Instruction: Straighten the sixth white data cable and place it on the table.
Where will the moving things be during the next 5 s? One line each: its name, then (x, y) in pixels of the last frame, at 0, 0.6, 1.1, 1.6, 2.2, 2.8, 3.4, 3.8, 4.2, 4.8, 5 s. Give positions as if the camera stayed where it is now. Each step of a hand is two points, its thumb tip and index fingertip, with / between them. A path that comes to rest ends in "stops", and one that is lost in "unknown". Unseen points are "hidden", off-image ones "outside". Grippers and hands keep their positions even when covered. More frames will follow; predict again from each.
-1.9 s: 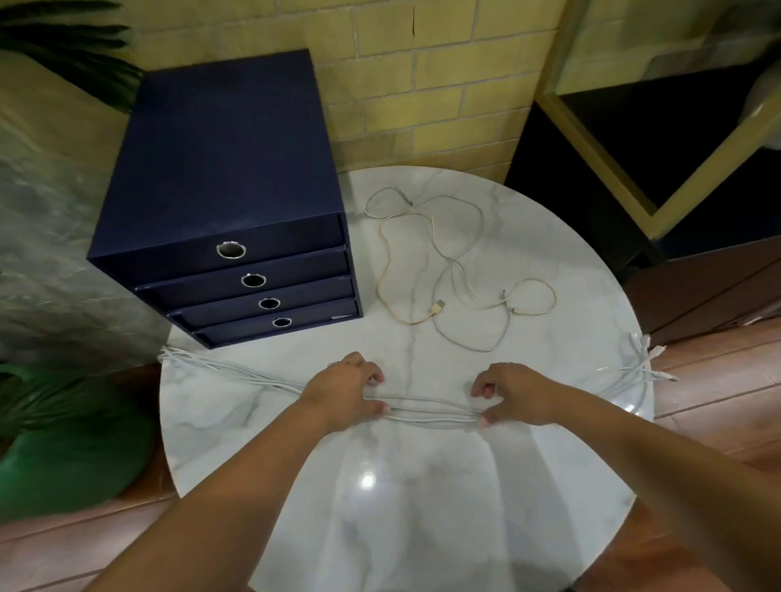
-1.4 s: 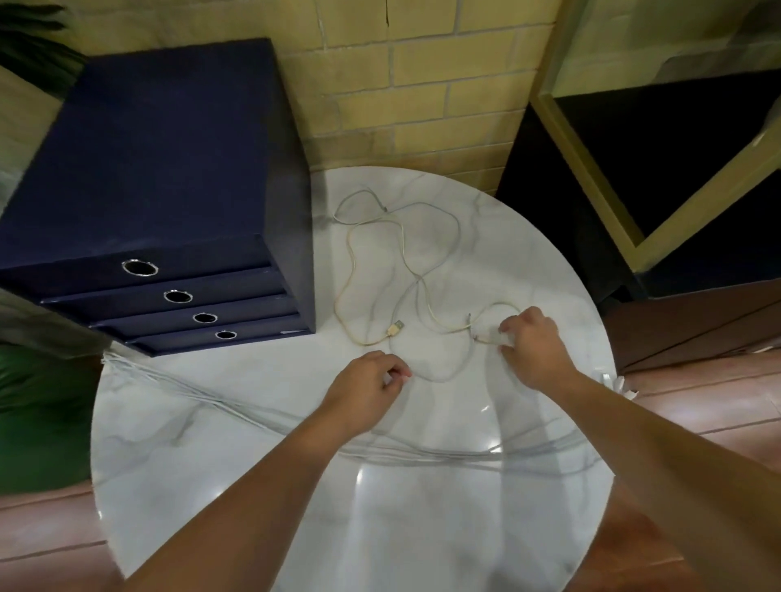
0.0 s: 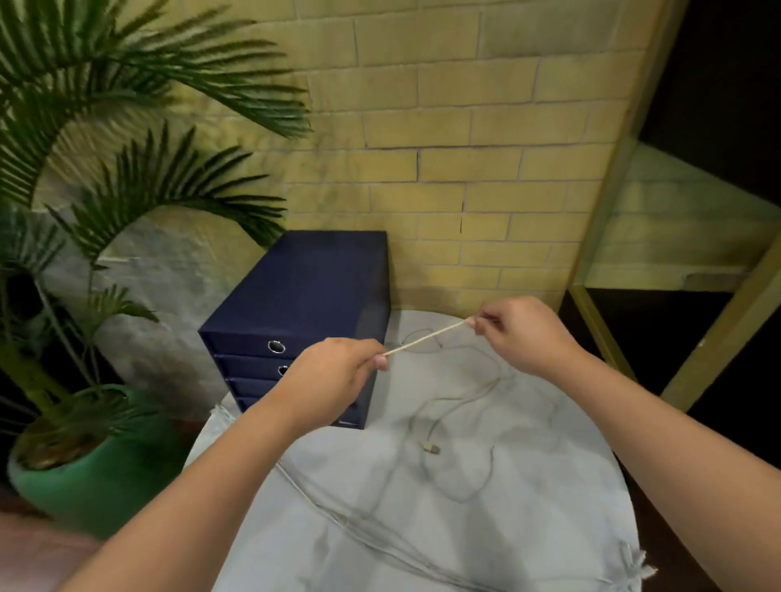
cream-white USB data cable: (498, 372) (468, 387) (461, 402) (451, 406) (470, 414) (475, 419) (462, 425) (481, 415) (505, 421) (511, 421) (501, 445)
left hand: (374, 356)/(382, 370) (363, 347)/(373, 376) (337, 374)/(342, 397) (326, 364)/(331, 379) (332, 384)/(337, 398) (356, 382)/(355, 400) (351, 383)/(346, 388) (350, 376)/(337, 382) (359, 377)/(367, 381) (338, 380)/(352, 378) (362, 391)/(375, 367)
right hand: (472, 315)/(480, 337) (407, 338)/(416, 346) (387, 359)/(399, 363) (385, 368)/(404, 374) (407, 365)/(417, 372) (386, 352)/(400, 356) (369, 364)/(387, 370) (392, 350)/(406, 354) (410, 337)/(413, 341) (420, 329)/(421, 335) (397, 347)/(402, 350)

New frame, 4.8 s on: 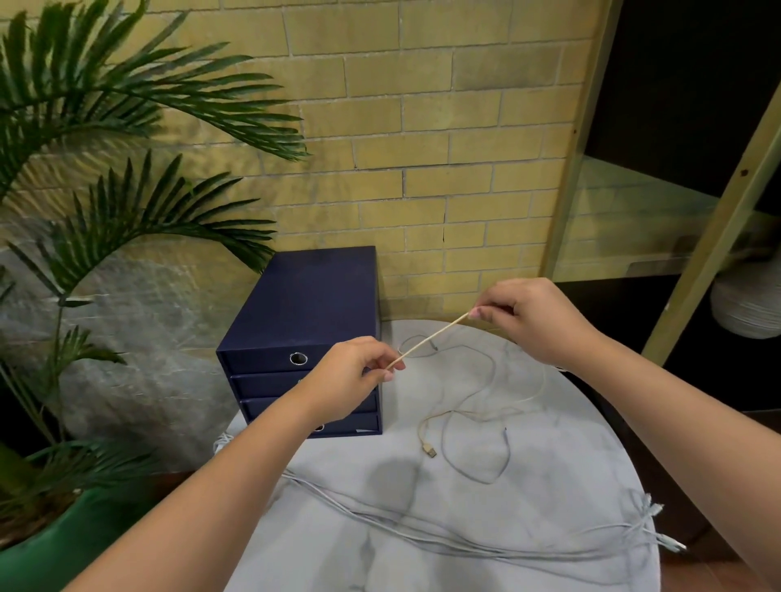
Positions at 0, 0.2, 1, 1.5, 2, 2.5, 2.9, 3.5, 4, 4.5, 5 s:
cream-white USB data cable: (541, 388) (540, 408) (519, 385) (548, 380) (545, 378) (540, 372) (523, 334) (501, 328) (477, 290) (492, 277) (443, 284)
left hand: (390, 371)/(404, 367) (422, 373)/(428, 352) (396, 356)/(402, 381) (350, 346)/(349, 369) (396, 357)/(396, 362) (408, 289)/(420, 308) (393, 308)/(395, 320) (388, 278)/(395, 295) (347, 267)/(358, 282) (335, 299)/(344, 314) (439, 288)/(441, 302)
right hand: (472, 310)/(470, 316) (454, 327)/(455, 331) (453, 331)/(455, 334) (492, 305)/(494, 314) (472, 293)/(474, 300) (463, 294)/(469, 303) (493, 284)/(489, 294) (465, 286)/(469, 296) (479, 297)/(491, 305) (506, 277)/(517, 285) (445, 280)/(448, 287)

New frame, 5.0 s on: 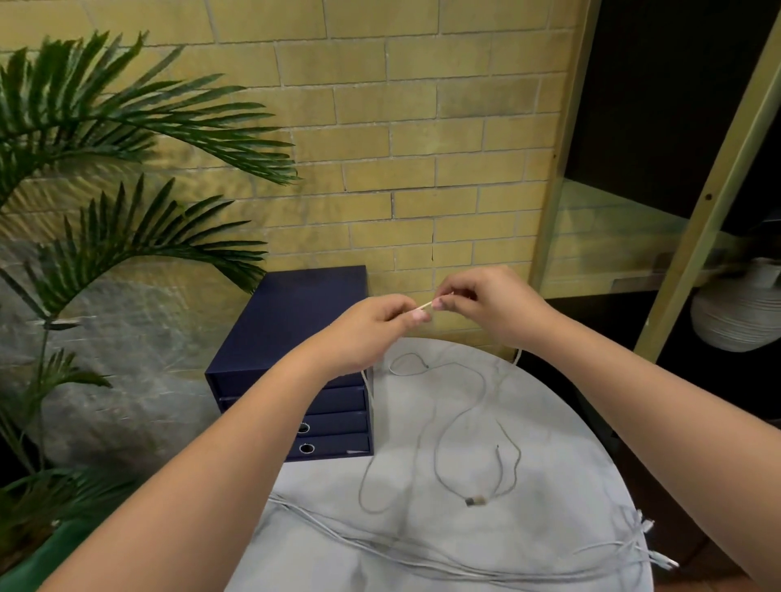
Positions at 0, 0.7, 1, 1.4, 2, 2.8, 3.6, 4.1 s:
cream-white USB data cable: (430, 305) (435, 287) (430, 294) (428, 323) (427, 325) (422, 331) (367, 251) (368, 230)
left hand: (425, 309)/(428, 323) (359, 337)/(343, 377) (332, 363)/(316, 395) (286, 406)/(265, 430) (230, 432)/(217, 465) (236, 452)/(200, 485) (327, 455)/(320, 466) (321, 321)/(344, 339)
right hand: (431, 301)/(434, 308) (464, 261)/(463, 269) (472, 257)/(474, 265) (490, 282)/(496, 291) (512, 275)/(515, 284) (514, 274)/(519, 280) (386, 207)/(395, 215) (442, 209)/(436, 210)

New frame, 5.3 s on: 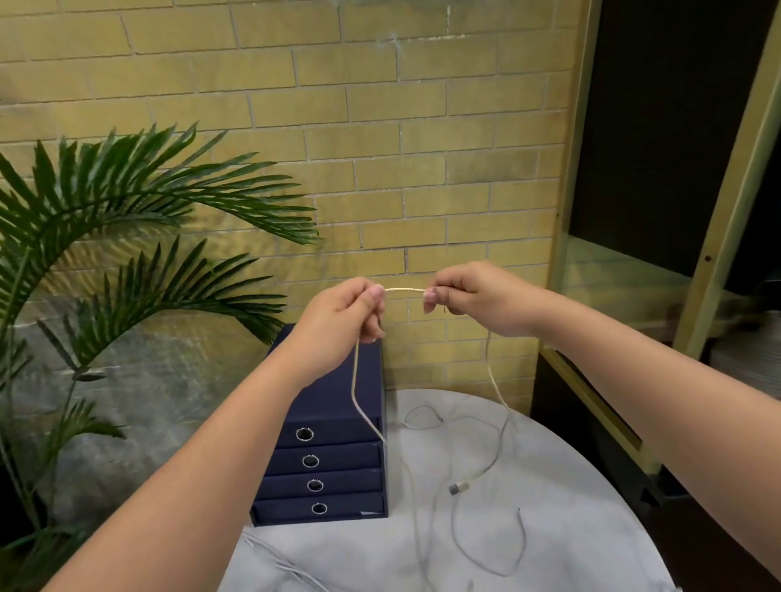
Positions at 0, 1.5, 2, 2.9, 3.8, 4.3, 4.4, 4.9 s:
cream-white USB data cable: (397, 289) (409, 356) (396, 334) (381, 320) (402, 352) (421, 351) (423, 345) (416, 361)
left hand: (378, 286)/(383, 312) (376, 356)/(408, 351) (380, 336)/(388, 334) (366, 318)/(374, 320) (389, 344)/(388, 367) (414, 350)/(413, 361) (413, 342)/(418, 356) (407, 352)/(417, 358)
right hand: (423, 289)/(425, 309) (458, 334)/(450, 351) (436, 328)/(431, 345) (466, 316)/(462, 334) (448, 343)/(450, 362) (456, 341)/(460, 365) (449, 346)/(455, 364) (447, 370)/(449, 386)

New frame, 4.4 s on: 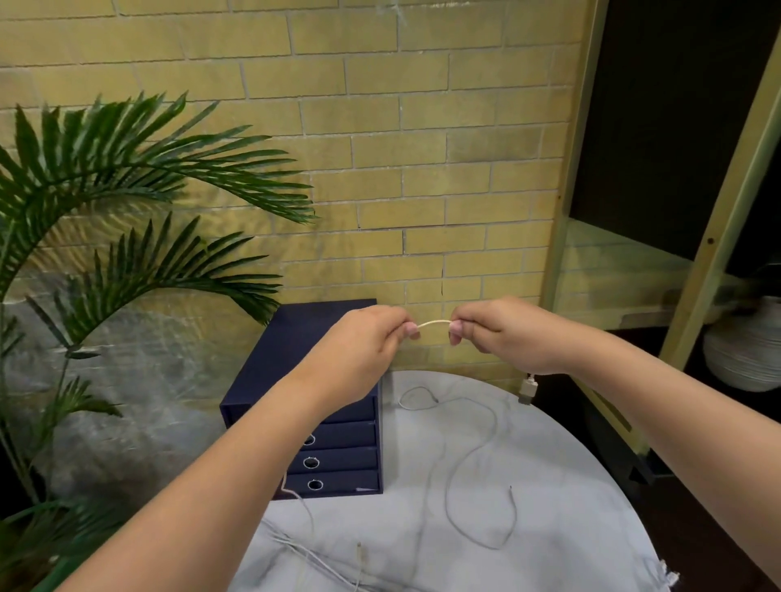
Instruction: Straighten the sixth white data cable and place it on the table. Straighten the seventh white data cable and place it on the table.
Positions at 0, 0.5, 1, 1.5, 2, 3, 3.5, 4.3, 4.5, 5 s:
cream-white USB data cable: (421, 325) (414, 341) (300, 420) (302, 439) (294, 461) (286, 476) (284, 481) (428, 508) (429, 549) outside
left hand: (412, 321)/(416, 336) (405, 331)/(415, 337) (387, 333)/(401, 343) (407, 343)/(402, 347) (406, 343)/(402, 356) (397, 353)/(424, 346) (398, 347)/(413, 354) (401, 500)/(406, 500) (398, 541)/(402, 551) (420, 585)/(427, 587)
right hand: (447, 326)/(454, 344) (445, 349)/(447, 365) (459, 332)/(458, 354) (453, 337)/(456, 362) (443, 368)/(435, 376) (465, 360)/(442, 366) (474, 355)/(469, 367) (644, 537)/(651, 539) (686, 586)/(689, 588) outside

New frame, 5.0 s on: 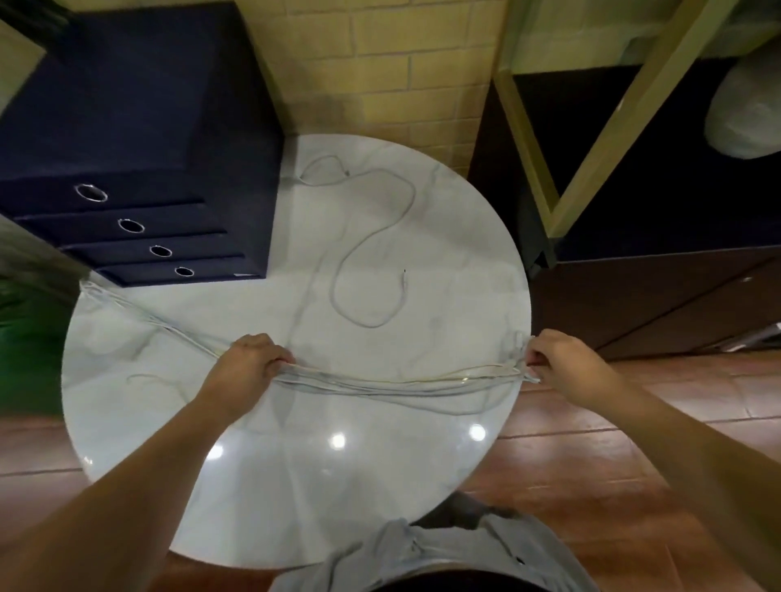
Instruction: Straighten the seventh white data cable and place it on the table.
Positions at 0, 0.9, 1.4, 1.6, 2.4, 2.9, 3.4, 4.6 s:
cream-white USB data cable: (311, 370) (306, 377) (255, 362) (248, 362) (255, 355) (260, 358) (194, 340) (171, 326)
left hand: (279, 363)/(288, 364) (285, 369)/(297, 363) (146, 328)/(145, 334) (77, 292)/(81, 292) (109, 316)/(131, 299) (216, 358)/(228, 325) (115, 333)/(129, 322) (7, 252)/(25, 247)
right hand: (539, 373)/(533, 370) (314, 387)/(322, 368) (315, 389)/(320, 379) (314, 389)/(317, 380) (318, 390)/(318, 379) (293, 397)/(301, 374) (177, 345)/(185, 318) (186, 331)/(180, 327)

